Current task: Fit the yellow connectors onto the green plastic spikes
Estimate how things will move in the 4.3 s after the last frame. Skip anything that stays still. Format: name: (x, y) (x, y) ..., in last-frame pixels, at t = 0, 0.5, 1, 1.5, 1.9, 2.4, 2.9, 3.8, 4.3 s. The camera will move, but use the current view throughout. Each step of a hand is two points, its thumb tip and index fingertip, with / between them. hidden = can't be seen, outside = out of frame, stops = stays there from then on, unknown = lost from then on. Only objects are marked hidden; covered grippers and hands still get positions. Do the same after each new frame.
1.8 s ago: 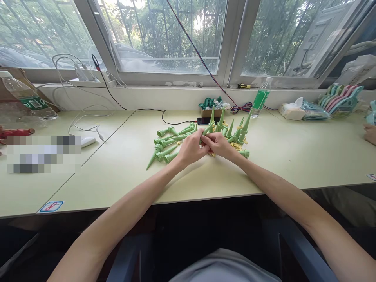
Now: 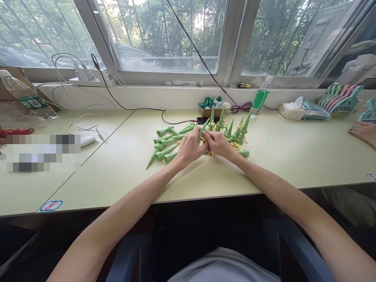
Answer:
green plastic spike: (203, 129) (202, 130) (202, 131) (202, 131) (202, 130) (195, 127) (191, 122) (192, 125) (194, 125)
left hand: (205, 140)/(204, 135) (204, 142)/(203, 136) (204, 143)/(203, 137) (203, 144)/(202, 137) (202, 144)/(202, 136) (203, 134)/(198, 130) (205, 127)/(196, 126) (206, 128)/(197, 126) (199, 127)/(198, 131)
right hand: (201, 132)/(207, 145) (199, 135)/(207, 145) (199, 135)/(207, 145) (198, 136)/(207, 144) (196, 136)/(204, 144) (198, 135)/(196, 132) (202, 137)/(206, 149) (200, 156)/(206, 158) (206, 143)/(208, 143)

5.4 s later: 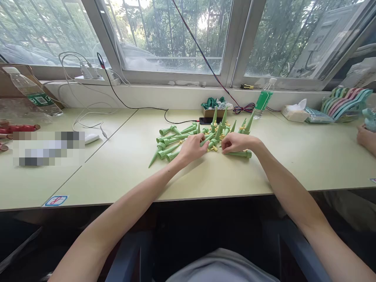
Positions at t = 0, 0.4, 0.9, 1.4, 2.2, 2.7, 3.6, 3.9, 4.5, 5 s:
green plastic spike: (207, 139) (207, 140) (205, 136) (203, 132) (201, 138) (201, 138) (199, 139) (199, 139) (199, 140) (199, 135)
green plastic spike: (241, 154) (240, 154) (225, 144) (221, 142) (222, 145) (225, 141) hidden hidden hidden hidden
green plastic spike: (211, 145) (211, 145) (211, 145) (211, 145) (211, 145) (211, 145) (211, 145) (213, 155) stops
small yellow connector: hidden hidden hidden hidden hidden hidden hidden hidden (206, 141) (209, 133)
left hand: (209, 142)/(205, 145) (208, 142)/(205, 146) (207, 140)/(203, 143) (207, 136)/(203, 138) (205, 143)/(201, 145) (205, 144)/(201, 146) (202, 144)/(199, 146) (202, 144)/(199, 146) (202, 144)/(199, 147) (207, 141)/(204, 142)
right hand: (224, 154)/(227, 153) (224, 150)/(227, 151) (218, 131)/(221, 133) (218, 127)/(221, 130) (221, 136)/(223, 138) (223, 132)/(225, 136) (209, 143)/(206, 142) (211, 143)/(209, 143) (210, 143)/(208, 146) (209, 129)/(205, 129)

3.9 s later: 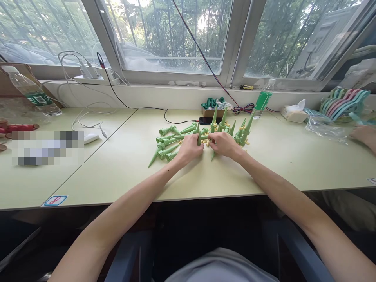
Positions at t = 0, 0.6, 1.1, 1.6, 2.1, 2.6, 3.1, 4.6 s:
green plastic spike: (199, 139) (199, 140) (199, 135) (199, 135) (198, 134) (195, 129) stops
small yellow connector: hidden (205, 141) (208, 133) (209, 133) (208, 134) (204, 135) stops
left hand: (201, 144)/(199, 146) (201, 144)/(199, 147) (207, 141)/(203, 142) (211, 137)/(204, 139) (211, 136)/(204, 139) (201, 130)/(201, 133) stops
right hand: (211, 143)/(209, 143) (210, 143)/(208, 146) (209, 129)/(205, 129) (211, 127)/(208, 130) (209, 129)/(208, 132) (205, 134)/(205, 136) (203, 136)/(204, 138) (203, 137)/(204, 139)

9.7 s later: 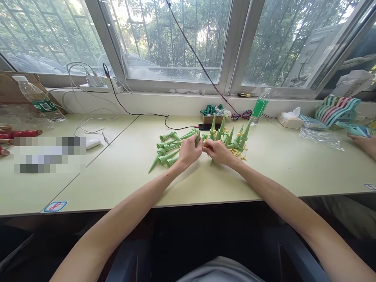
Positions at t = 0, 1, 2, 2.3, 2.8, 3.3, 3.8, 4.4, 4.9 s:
green plastic spike: (198, 139) (198, 140) (202, 140) (203, 142) (206, 141) (218, 137) (238, 124) hidden hidden
green plastic spike: (212, 162) (212, 162) (212, 162) (212, 162) (212, 162) (212, 162) (212, 162) (212, 162) (215, 153)
left hand: (201, 140)/(200, 146) (202, 141)/(198, 147) (206, 137)/(205, 146) (209, 137)/(204, 149) (202, 134)/(208, 140) (197, 132)/(202, 139) (208, 139)/(208, 149) (213, 152)/(211, 157) (210, 159)/(209, 160)
right hand: (202, 148)/(209, 151) (202, 149)/(208, 152) (203, 147)/(206, 148) (205, 146)/(203, 148) (203, 147)/(205, 150) (215, 139)/(218, 144) (234, 126)/(234, 132) (221, 136)/(228, 142) (219, 141)/(222, 141)

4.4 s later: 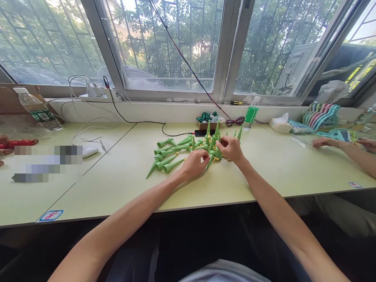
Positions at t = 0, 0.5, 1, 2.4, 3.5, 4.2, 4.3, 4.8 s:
green plastic spike: (210, 160) (210, 158) (208, 153) (204, 153) (202, 151) (202, 151) (202, 151) hidden
left hand: (210, 157)/(208, 162) (208, 164)/(206, 164) (206, 154)/(207, 157) (201, 146)/(202, 150) unknown
right hand: (217, 141)/(224, 147) (215, 147)/(218, 146) (214, 147)/(219, 148) (203, 150)/(210, 146) (204, 146)/(206, 145) (203, 146)/(206, 147) stops

